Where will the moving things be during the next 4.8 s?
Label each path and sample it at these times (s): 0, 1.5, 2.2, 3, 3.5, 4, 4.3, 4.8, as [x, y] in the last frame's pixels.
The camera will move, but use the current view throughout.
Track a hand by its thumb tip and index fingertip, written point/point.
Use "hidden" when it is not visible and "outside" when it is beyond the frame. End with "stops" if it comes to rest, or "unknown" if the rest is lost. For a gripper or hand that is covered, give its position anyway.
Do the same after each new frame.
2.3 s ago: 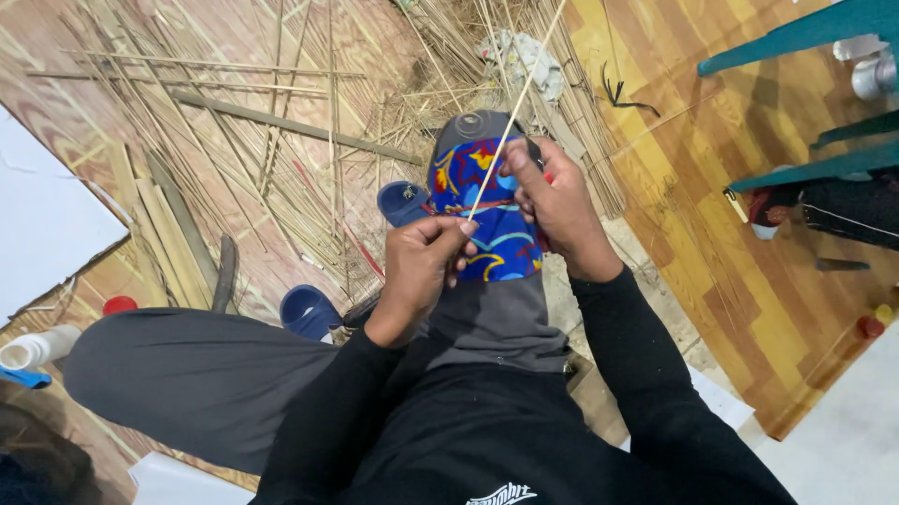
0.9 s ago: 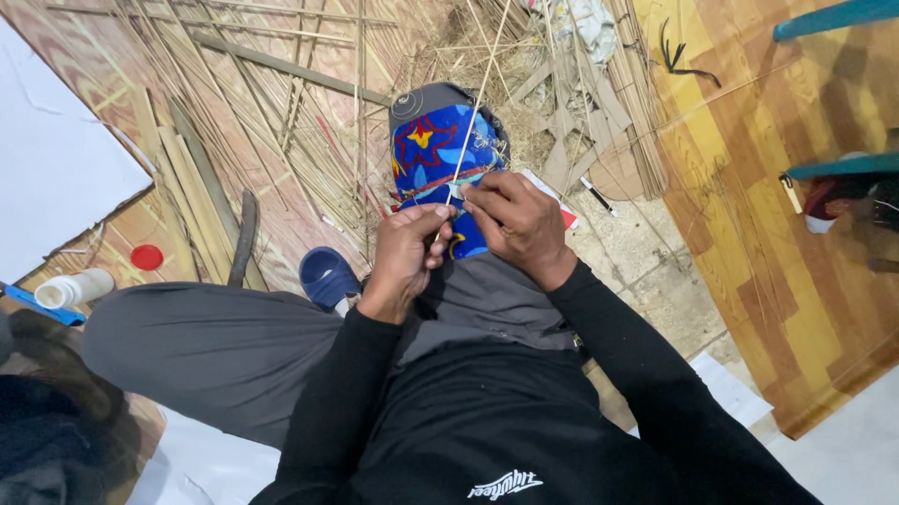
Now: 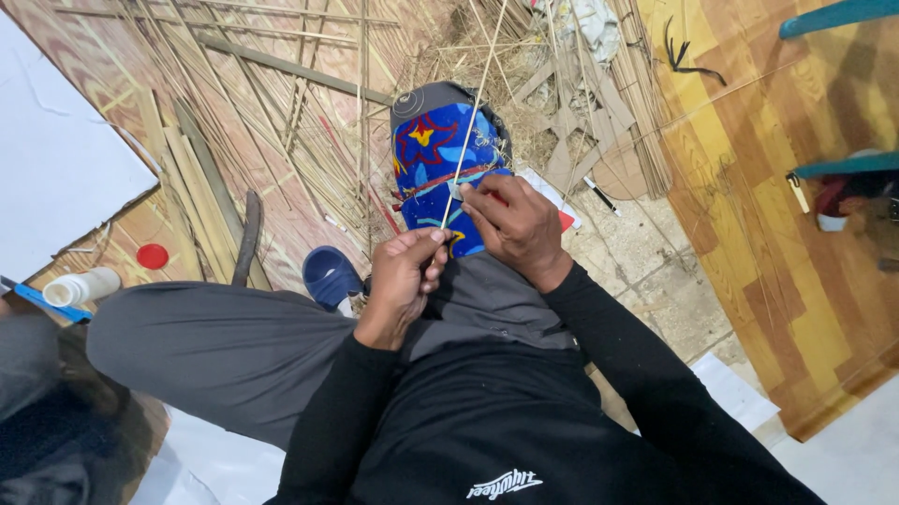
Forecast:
thin bamboo stick: [478, 98] [414, 282] [335, 320] [425, 156] outside [522, 93] [507, 127] [441, 244]
red utility knife: [517, 206] [527, 193] [476, 239] [468, 82] [472, 139] [514, 148] [545, 121] [527, 207]
left hand: [442, 232]/[449, 232] [317, 466]/[329, 466] [168, 405]/[174, 389] [316, 20]/outside [407, 62]/[407, 41] [454, 189]/[462, 188] [455, 206]/[457, 199] [467, 197]/[467, 196]
right hand: [465, 203]/[463, 198] [481, 179]/[481, 166] [433, 271]/[416, 238] [396, 44]/[395, 45] [443, 88]/[433, 82] [513, 99]/[502, 100] [557, 60]/[544, 59] [480, 204]/[477, 188]

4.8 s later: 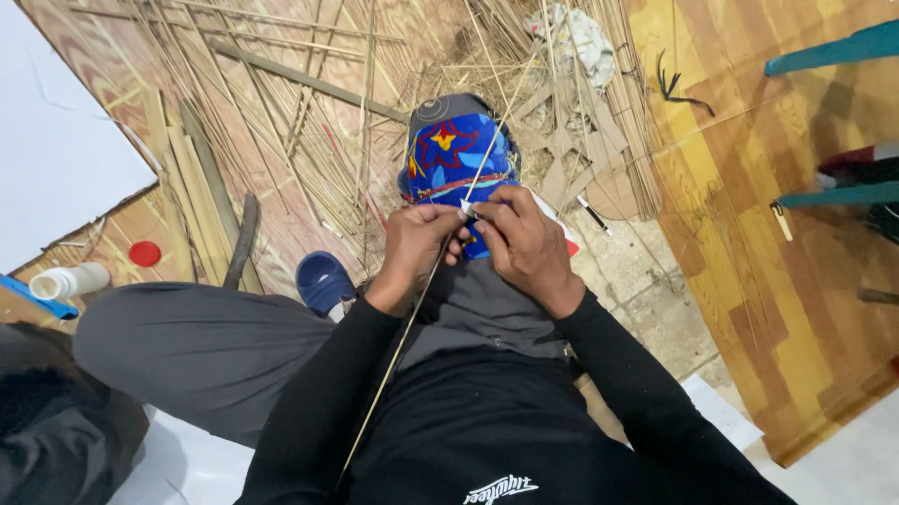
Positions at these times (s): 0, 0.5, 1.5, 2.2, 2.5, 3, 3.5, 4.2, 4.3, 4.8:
thin bamboo stick: [438, 260] [446, 247] [435, 277] [458, 229] [433, 278] [391, 353] [475, 236] [460, 212] [463, 211] [468, 202]
red utility knife: [523, 229] [518, 228] [522, 224] [523, 225] [524, 223] [538, 207] [522, 217] [515, 229] stops
left hand: [465, 216]/[466, 215] [447, 239]/[451, 239] [411, 323]/[414, 320] [452, 237]/[457, 240] [427, 286]/[433, 285] [380, 377]/[387, 378] [469, 243]/[474, 241] [453, 239]/[455, 238] stops
right hand: [478, 224]/[475, 208] [470, 224]/[466, 216] [480, 213]/[476, 205] [477, 218]/[472, 212] [480, 214]/[476, 206] [506, 186]/[503, 178] [486, 192]/[487, 197] [478, 221]/[477, 195] [481, 230]/[478, 215] [474, 228]/[470, 222]

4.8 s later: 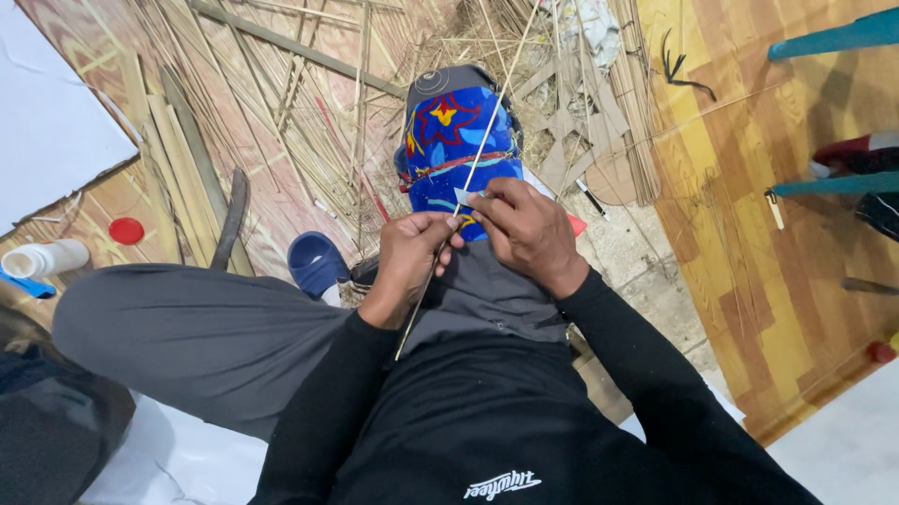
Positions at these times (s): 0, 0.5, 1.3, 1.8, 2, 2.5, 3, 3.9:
thin bamboo stick: [466, 182] [461, 201] [420, 246] [476, 167] [466, 189] [435, 249] [462, 204] [469, 199]
left hand: [453, 219]/[459, 218] [421, 276]/[427, 274] [380, 346]/[388, 344] [460, 201]/[466, 203] [449, 222]/[453, 223] [389, 335]/[395, 335] [439, 246]/[446, 245] [430, 259]/[435, 260]
right hand: [473, 210]/[470, 203] [476, 205]/[474, 198] [484, 195]/[482, 182] [477, 203]/[472, 199] [476, 202]/[471, 196] [480, 199]/[478, 192] [472, 211]/[470, 203] [478, 202]/[476, 193]

